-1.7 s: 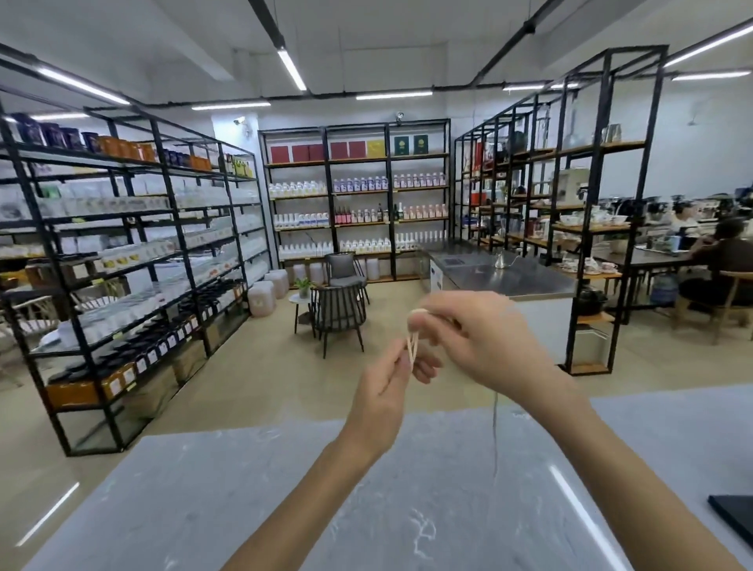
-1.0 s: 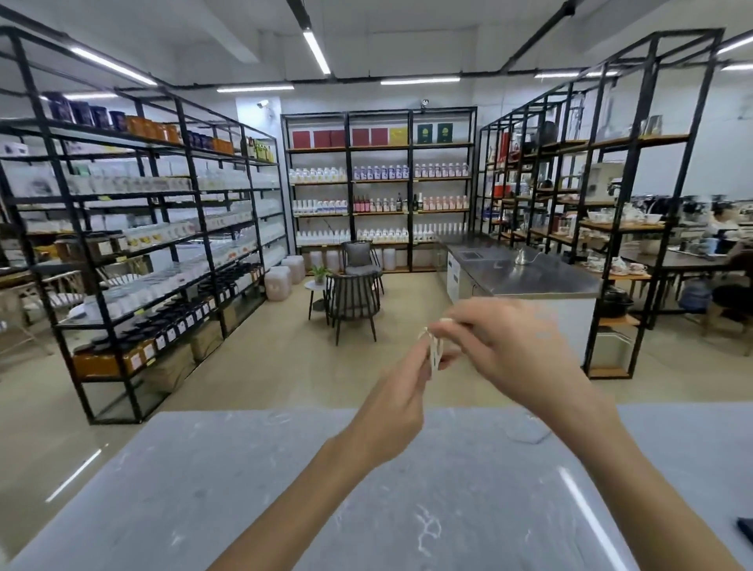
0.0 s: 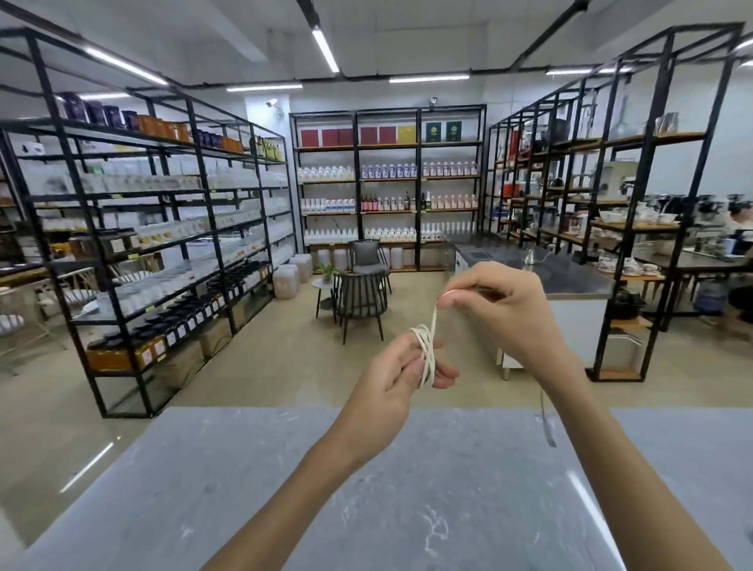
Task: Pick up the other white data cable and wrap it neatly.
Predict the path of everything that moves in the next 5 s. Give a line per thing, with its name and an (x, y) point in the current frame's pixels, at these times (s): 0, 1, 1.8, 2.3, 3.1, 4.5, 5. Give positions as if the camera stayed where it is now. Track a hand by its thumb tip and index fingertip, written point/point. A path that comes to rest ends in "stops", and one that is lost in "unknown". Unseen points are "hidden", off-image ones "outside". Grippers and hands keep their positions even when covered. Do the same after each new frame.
white data cable: (426, 353) (433, 391) (409, 350) (421, 380) (440, 429) (443, 414) (446, 416)
left hand: (419, 356)/(442, 344) (426, 396)/(449, 389) (406, 355)/(420, 335) (427, 392)/(441, 411) (435, 404)/(427, 402) (435, 397)/(428, 391) (435, 411)/(434, 407)
right hand: (441, 294)/(441, 296) (439, 351)/(430, 353) (431, 390)/(424, 373) (427, 415)/(426, 381) (430, 407)/(429, 417) (441, 401)/(449, 393) (441, 407)/(429, 402)

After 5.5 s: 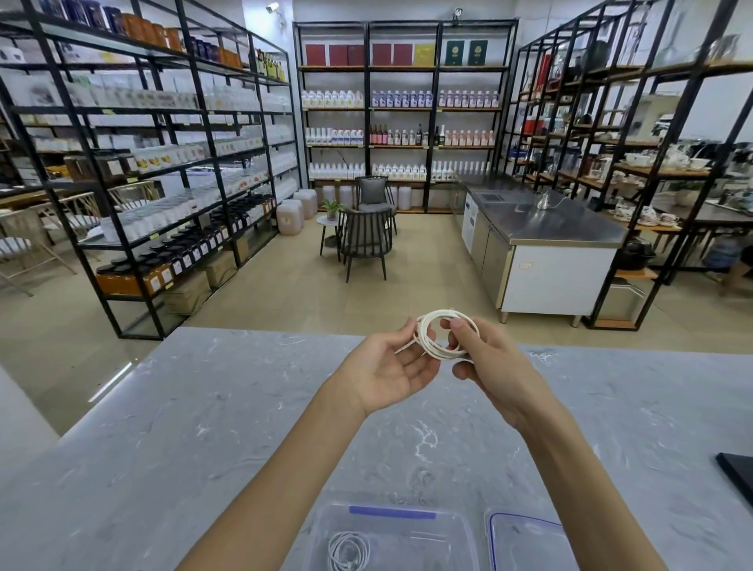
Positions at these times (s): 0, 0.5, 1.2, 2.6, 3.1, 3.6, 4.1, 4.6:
white data cable: (446, 334) (438, 332) (458, 326) (443, 327) (457, 321) (451, 334) (445, 339) (440, 337)
left hand: (429, 324)/(438, 329) (398, 320)/(422, 325) (422, 313)/(434, 308) (437, 320)/(447, 299) (455, 336)/(455, 322) (468, 344)/(444, 332) (447, 347)/(457, 344) (411, 322)/(425, 328)
right hand: (452, 320)/(436, 336) (450, 314)/(432, 322) (473, 321)/(459, 295) (459, 295)/(445, 306) (454, 293)/(441, 302) (448, 304)/(441, 311) (442, 314)/(438, 316) (456, 319)/(435, 308)

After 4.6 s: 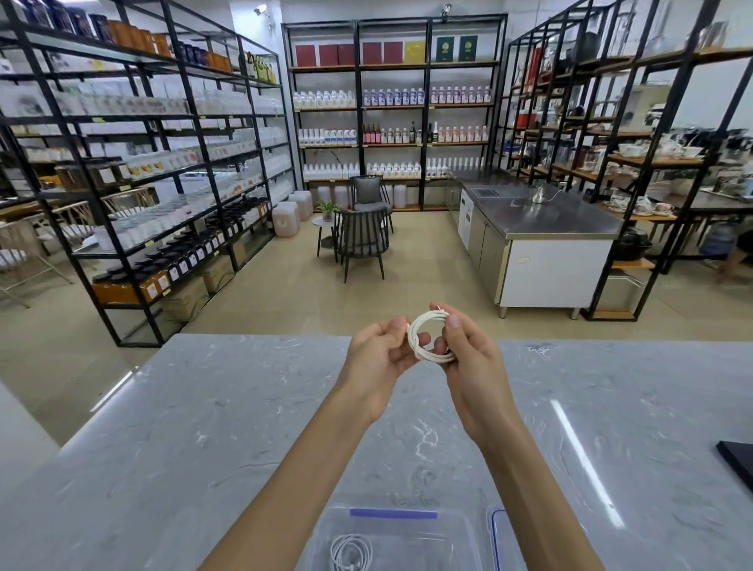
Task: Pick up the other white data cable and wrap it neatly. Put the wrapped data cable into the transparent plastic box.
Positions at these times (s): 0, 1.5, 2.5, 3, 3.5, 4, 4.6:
white data cable: (433, 337) (397, 337) (399, 348) (415, 362) (414, 351) (395, 389) (394, 562)
left hand: (403, 322)/(418, 327) (381, 301)/(380, 308) (383, 308)/(381, 314) (396, 326)/(398, 334) (386, 317)/(395, 330) (372, 359)/(381, 355) (316, 557)/(308, 539)
right hand: (448, 317)/(427, 307) (410, 347)/(409, 326) (428, 349)/(424, 322) (449, 341)/(444, 326) (445, 352)/(423, 357) (410, 393)/(409, 378) outside/(405, 564)

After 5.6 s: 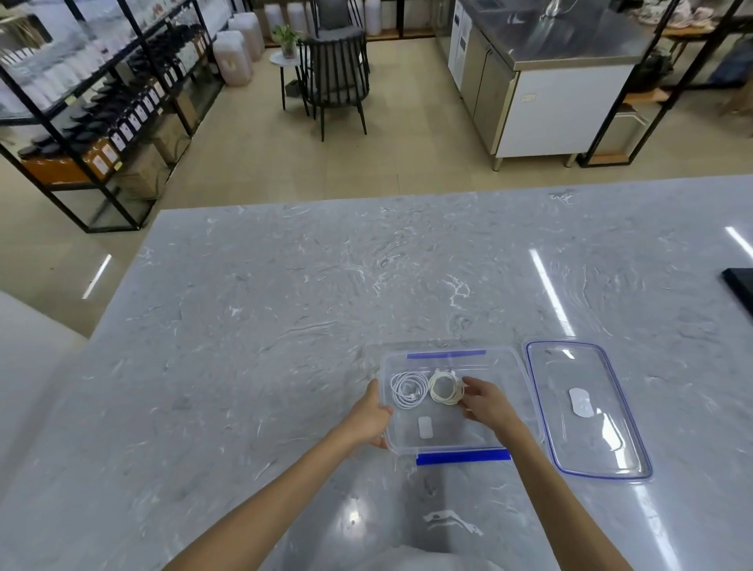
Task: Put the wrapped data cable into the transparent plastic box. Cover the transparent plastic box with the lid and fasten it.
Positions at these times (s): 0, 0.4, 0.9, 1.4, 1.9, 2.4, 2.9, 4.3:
transparent lid with blue rim: (585, 406) (585, 406) (585, 406) (585, 406) (618, 407) (633, 365) (462, 353) (458, 386)
left hand: (388, 407)/(392, 384) (389, 406)/(388, 379) (387, 401)/(373, 370) (411, 374)/(386, 336) (556, 348)/(550, 340) (580, 306)/(567, 312) (381, 377)/(381, 354) (395, 385)/(372, 345)
right hand: (465, 398)/(458, 387) (504, 392)/(525, 369) (500, 397)/(526, 366) (531, 385)/(539, 366) (635, 473)/(639, 476) (674, 441)/(686, 430) (521, 356)/(519, 340) (519, 396)/(538, 365)

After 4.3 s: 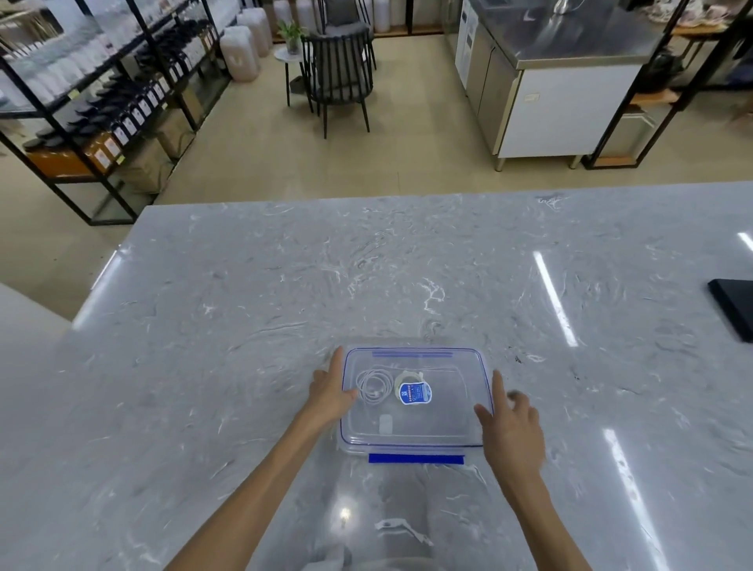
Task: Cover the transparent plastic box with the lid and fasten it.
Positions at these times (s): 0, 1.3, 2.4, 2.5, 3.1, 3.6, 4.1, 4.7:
white data cable: (409, 386) (409, 386) (409, 386) (409, 386) (414, 384) (413, 318) (408, 295) (409, 291)
transparent plastic box with blue latches: (415, 404) (415, 404) (415, 404) (415, 404) (421, 396) (417, 322) (412, 299) (411, 293)
transparent lid with blue rim: (415, 393) (417, 397) (416, 397) (416, 397) (420, 389) (416, 315) (411, 292) (411, 288)
left hand: (357, 389)/(337, 347) (412, 413)/(412, 387) (388, 450)/(398, 425) (388, 448)/(399, 421) (375, 420)/(344, 390) (368, 334)/(364, 321) (367, 310)/(345, 298) (403, 328)/(385, 295)
right hand: (478, 406)/(501, 374) (440, 439)/(445, 420) (450, 453)/(446, 431) (451, 451)/(445, 429) (489, 404)/(494, 384) (474, 328)/(480, 309) (466, 299)/(474, 286) (433, 322)/(445, 292)

